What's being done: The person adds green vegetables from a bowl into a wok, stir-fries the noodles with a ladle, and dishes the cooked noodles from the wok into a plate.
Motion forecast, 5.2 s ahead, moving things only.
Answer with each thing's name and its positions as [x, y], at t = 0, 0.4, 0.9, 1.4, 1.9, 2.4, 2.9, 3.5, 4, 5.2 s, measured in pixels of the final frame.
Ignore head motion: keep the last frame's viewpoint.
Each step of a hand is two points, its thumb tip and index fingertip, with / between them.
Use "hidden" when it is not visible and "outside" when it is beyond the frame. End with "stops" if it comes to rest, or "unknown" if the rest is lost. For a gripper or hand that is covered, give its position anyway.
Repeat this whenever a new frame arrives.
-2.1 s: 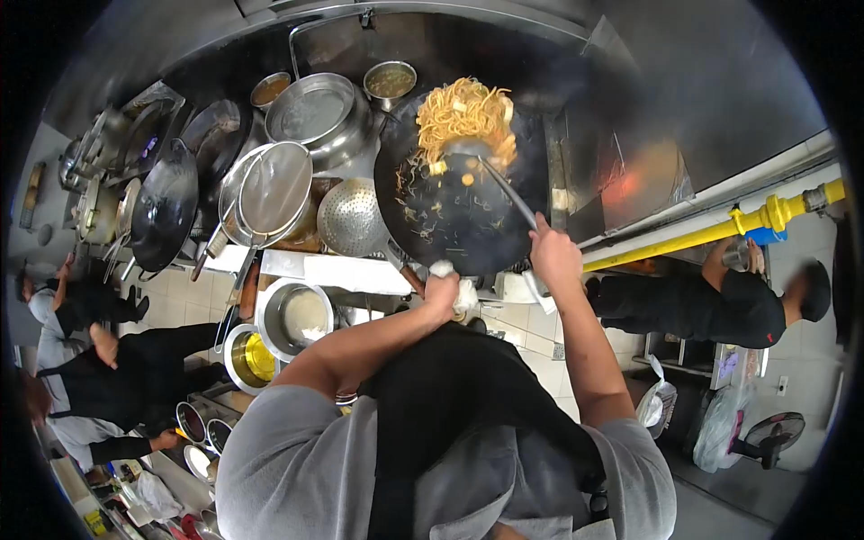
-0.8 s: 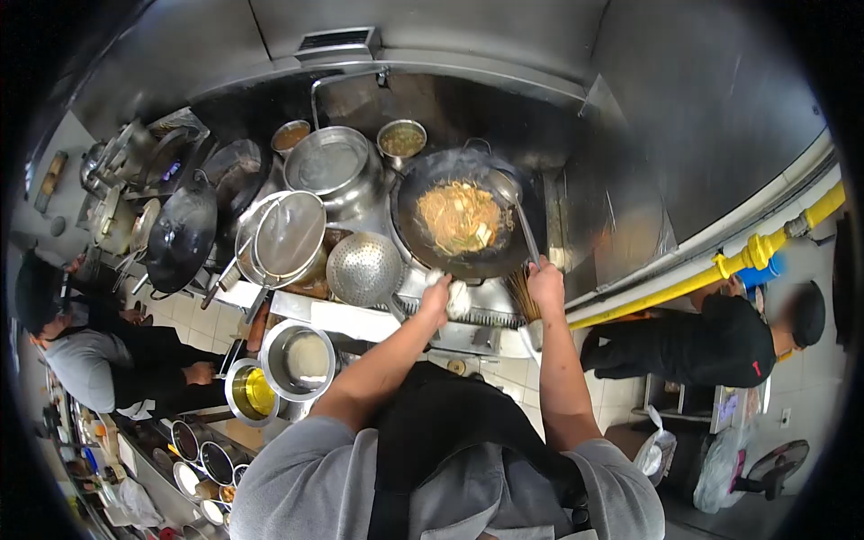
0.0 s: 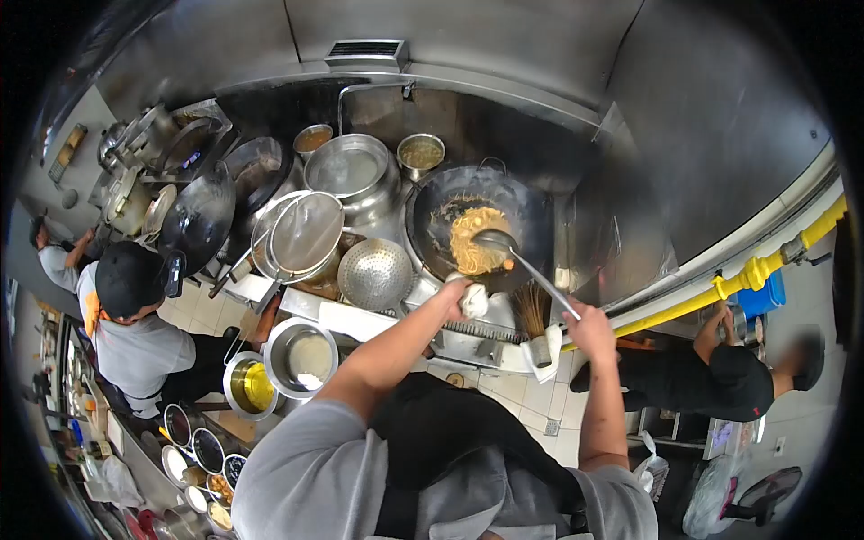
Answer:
black wok: [479, 229] [472, 254] [474, 253] [473, 242] [470, 260] [475, 247] [476, 249] [481, 229] [482, 229] [473, 241]
long metal ladle: [532, 271] [515, 294] [514, 272] [512, 271] [515, 294] [520, 285] [520, 269] [542, 247] [504, 257] [509, 296]
white cloth: [471, 297] [471, 315] [459, 338] [462, 319] [469, 324] [458, 331] [459, 340] [464, 295] [466, 297] [470, 309]
stir-fried noodles: [479, 239] [467, 244] [474, 216] [470, 232] [461, 250] [475, 221] [481, 212] [483, 235] [489, 238] [470, 246]
left hand: [474, 283]/[481, 287] [473, 300]/[476, 295] [458, 328]/[458, 324] [460, 309]/[461, 309] [467, 302]/[474, 300] [456, 316]/[458, 312] [455, 326]/[457, 323] [464, 280]/[469, 283] [464, 282]/[470, 283] [465, 302]/[469, 300]
right hand: [569, 315]/[570, 297] [566, 321]/[565, 308] [544, 313]/[548, 300] [540, 302]/[543, 290] [560, 321]/[560, 308] [554, 320]/[555, 307] [543, 302]/[546, 288] [553, 288]/[558, 280] [532, 286]/[529, 271] [541, 334]/[544, 320]

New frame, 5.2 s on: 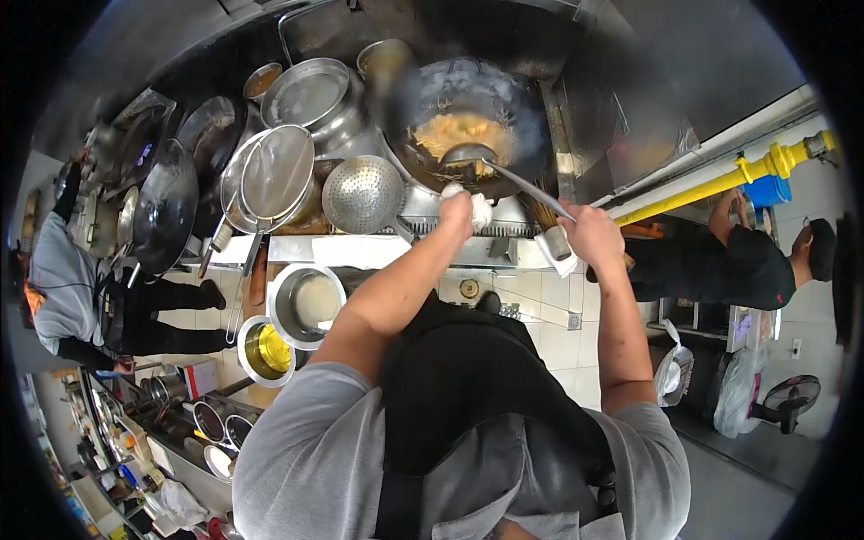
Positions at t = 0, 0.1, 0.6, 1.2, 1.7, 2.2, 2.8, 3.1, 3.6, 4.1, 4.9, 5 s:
long metal ladle: [520, 184] [524, 192] [524, 163] [571, 152] [539, 141] [534, 164] [507, 131] [505, 113] [516, 116] [503, 149] [528, 150] [515, 144]
white cloth: [474, 208] [478, 215] [468, 248] [462, 202] [428, 301] [450, 313] [444, 329] [443, 333] [439, 331] [450, 340] [442, 392] [436, 400]
stir-fried noodles: [462, 138] [461, 142] [465, 111] [464, 129] [459, 123] [460, 127] [451, 131] [450, 133] [456, 140] [463, 144] [473, 149] [473, 149]
left hand: [468, 202]/[472, 198] [474, 198]/[479, 189] [463, 234]/[463, 229] [454, 182]/[463, 186] [426, 287]/[426, 287] [451, 304]/[446, 299] [443, 326]/[437, 318] [445, 328]/[439, 319] [435, 329]/[430, 321] [447, 335]/[438, 324] [442, 387]/[438, 378] [436, 397]/[431, 388]
right hand: [565, 223]/[564, 207] [574, 223]/[573, 207] [560, 209]/[562, 190] [610, 170]/[606, 164] [553, 188]/[555, 176] [549, 197]/[549, 188] [538, 168]/[534, 168] [525, 143]/[526, 138] [542, 147]/[540, 133] [550, 174]/[538, 156] [552, 181]/[535, 178] [528, 187]/[534, 179]

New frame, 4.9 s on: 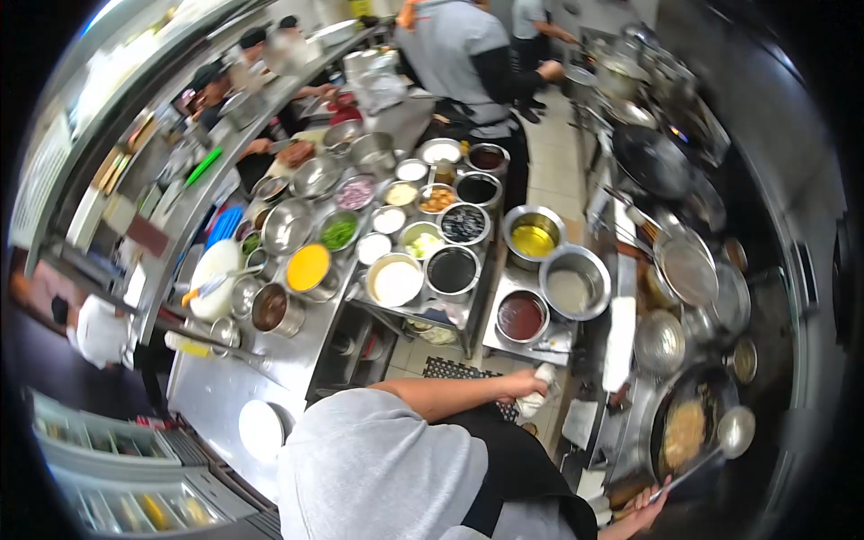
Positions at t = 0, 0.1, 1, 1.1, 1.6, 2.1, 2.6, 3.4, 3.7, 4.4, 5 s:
long metal ladle: [694, 468] [689, 464] [685, 477] [694, 482] [687, 488] [686, 484] [696, 457] [671, 478] [678, 466] [678, 462] [693, 487]
white cloth: [537, 391] [526, 385] [453, 370] [461, 376] [537, 416] [598, 419] [625, 400] [651, 434] [649, 432] [647, 432] [654, 427]
stir-fried noodles: [684, 433] [684, 433] [684, 433] [684, 433] [684, 433] [695, 434] [700, 428] [701, 424] [700, 415] stops
left hand: [548, 393]/[549, 391] [534, 386]/[537, 383] [461, 367]/[466, 364] [471, 373]/[476, 370] [547, 417]/[550, 414] [606, 424]/[607, 421] [636, 402]/[635, 402] [664, 428]/[661, 434] [665, 427]/[665, 431] stops
right hand: [669, 490]/[671, 477] [655, 477]/[658, 483] [657, 478]/[647, 487] [660, 481]/[647, 493] [657, 500]/[651, 503] [660, 496]/[652, 499] [667, 471]/[658, 476] [647, 509]/[650, 513] [659, 503]/[664, 504] [656, 503]/[663, 500] [667, 524]/[679, 518]

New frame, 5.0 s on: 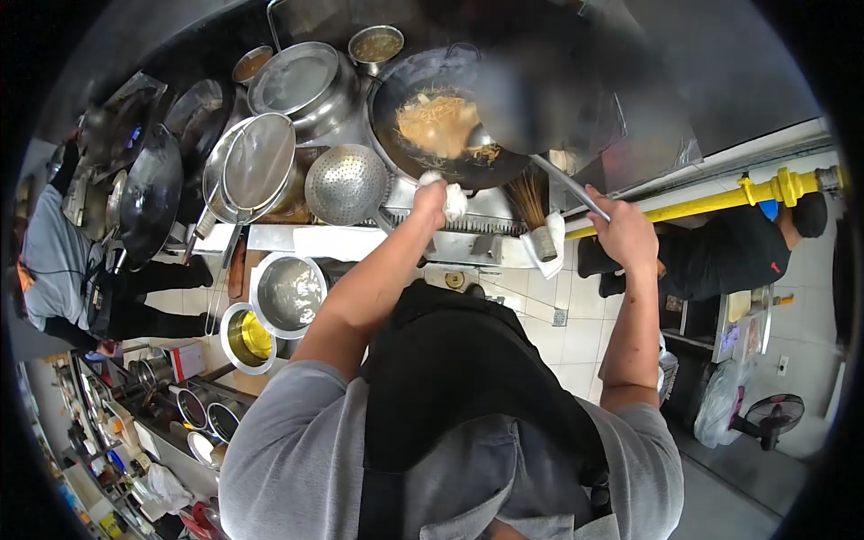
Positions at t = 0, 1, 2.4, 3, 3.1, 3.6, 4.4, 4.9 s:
black wok: [451, 117] [469, 110] [454, 135] [454, 128] [451, 139] [456, 116] [473, 112] [460, 110]
long metal ladle: [551, 170] [520, 130] [520, 175] [514, 176] [513, 176] [512, 162] [531, 146] [495, 135]
white cloth: [450, 197] [429, 258] [462, 211] [462, 206] [465, 210] [455, 206] [450, 196] [454, 192]
stir-fried noodles: [440, 126] [452, 119] [447, 134] [450, 125] [447, 130] [454, 110] [457, 126] [447, 123]
left hand: [445, 180]/[452, 179] [432, 242]/[432, 240] [460, 191]/[466, 184] [455, 188]/[462, 184] [458, 189]/[465, 184] [449, 191]/[453, 188] [454, 175]/[467, 174] [450, 174]/[457, 174]
right hand: [599, 217]/[594, 192] [532, 165]/[533, 159] [574, 201]/[568, 188] [567, 213]/[564, 194] [564, 202]/[558, 185] [560, 200]/[556, 182] [557, 200]/[562, 184] [517, 172]/[519, 170]

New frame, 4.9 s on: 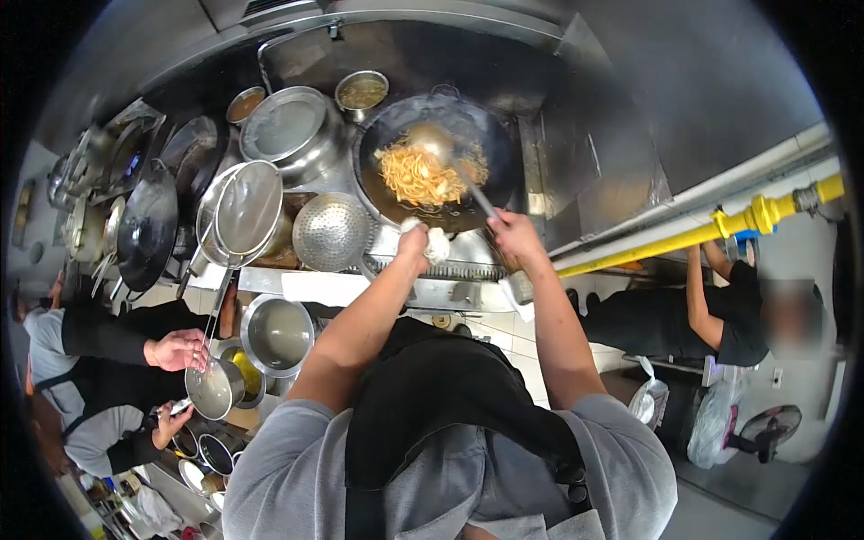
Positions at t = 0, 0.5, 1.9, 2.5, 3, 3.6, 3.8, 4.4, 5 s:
black wok: [436, 162] [434, 164] [431, 184] [431, 167] [413, 187] [431, 170] [429, 168] [423, 183] [420, 178]
long metal ladle: [470, 186] [452, 186] [470, 206] [511, 199] [489, 196] [465, 198] [504, 210] [455, 207] [463, 223]
white cloth: [432, 242] [434, 242] [438, 270] [432, 236] [415, 271] [434, 245] [431, 236] [429, 273] [429, 252]
stir-fried noodles: [425, 174] [433, 178] [422, 173] [423, 179] [418, 187] [430, 187] [420, 186] [412, 169] [410, 187]
left hand: [428, 225]/[435, 224] [430, 225]/[437, 224] [431, 260]/[433, 257] [428, 223]/[436, 223] [416, 263]/[421, 268] [427, 226]/[437, 229] [425, 221]/[433, 222] [425, 263]/[425, 259] [425, 238]/[428, 235]
right hand: [490, 222]/[494, 219] [495, 212]/[488, 194] [507, 239]/[508, 225] [551, 236]/[552, 222] [512, 220]/[508, 215] [512, 226]/[501, 203] [551, 252]/[546, 229] [488, 244]/[490, 225] [498, 254]/[498, 234]

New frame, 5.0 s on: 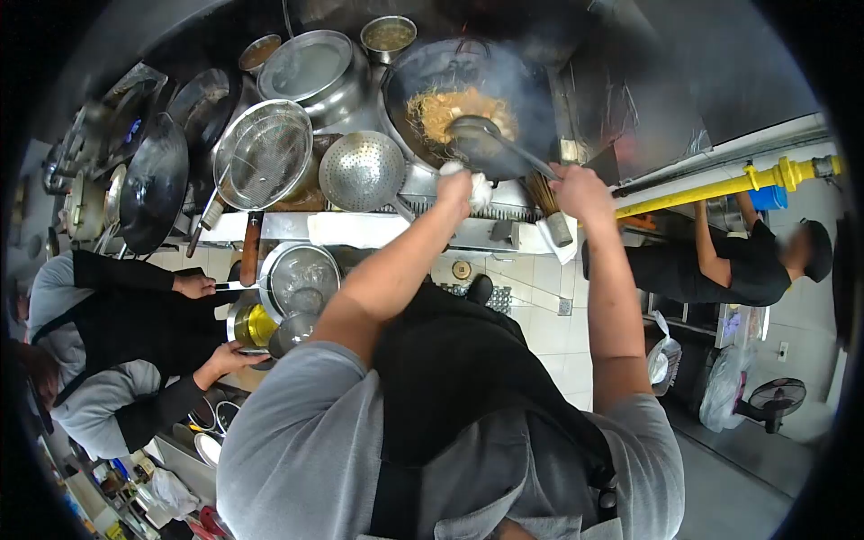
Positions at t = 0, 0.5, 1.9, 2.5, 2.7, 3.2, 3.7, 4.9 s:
black wok: [467, 111] [470, 104] [482, 104] [466, 123] [468, 119] [473, 126] [473, 126] [482, 50]
long metal ladle: [520, 153] [545, 146] [589, 142] [519, 140] [527, 149] [519, 142] [519, 167] [574, 149]
white cloth: [473, 188] [474, 177] [466, 176] [479, 216] [479, 212] [477, 227] [483, 190] [486, 196]
stir-fried noodles: [459, 117] [461, 114] [501, 118] [470, 102] [472, 97] [473, 89] [464, 126] [457, 31]
left hand: [469, 173]/[471, 170] [468, 161]/[473, 161] [464, 158]/[473, 161] [477, 201]/[477, 197] [473, 197]/[473, 193] [476, 215]/[476, 208] [476, 174]/[483, 170] [487, 182]/[476, 165]
right hand: [556, 184]/[554, 165] [577, 204]/[580, 186] [624, 183]/[618, 166] [551, 176]/[550, 160] [563, 193]/[563, 173] [547, 187]/[548, 172] [559, 198]/[556, 184] [567, 201]/[557, 204]

